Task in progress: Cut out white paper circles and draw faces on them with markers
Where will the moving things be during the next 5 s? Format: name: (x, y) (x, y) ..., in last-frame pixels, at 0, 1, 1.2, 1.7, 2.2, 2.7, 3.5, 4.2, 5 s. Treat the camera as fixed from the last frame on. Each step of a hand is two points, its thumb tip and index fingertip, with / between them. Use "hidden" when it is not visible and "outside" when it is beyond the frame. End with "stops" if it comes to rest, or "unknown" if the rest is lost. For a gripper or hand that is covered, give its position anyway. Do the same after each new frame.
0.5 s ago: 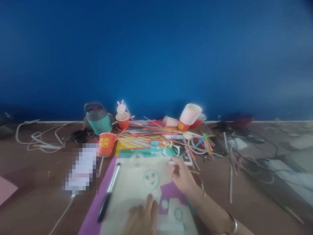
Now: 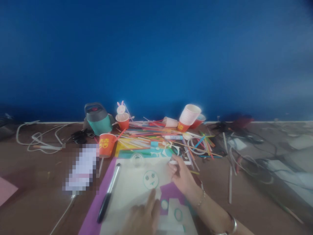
white marker with purple end: (174, 163) (175, 165) (175, 165) (175, 167) (175, 167) (171, 174) (170, 176) stops
white marker with green end: hidden hidden hidden hidden (176, 224) (172, 217) (169, 212) stops
left hand: (146, 213)/(156, 202) (156, 214)/(166, 204) (158, 211)/(167, 208) (161, 215)/(165, 207) (152, 211)/(159, 202) (145, 212)/(156, 198) (146, 212)/(157, 193) stops
right hand: (171, 155)/(176, 165) (166, 162)/(169, 168) (166, 161)/(170, 169) (164, 164)/(170, 169) (165, 162)/(171, 170) (160, 171)/(165, 175) (158, 174)/(163, 178) stops

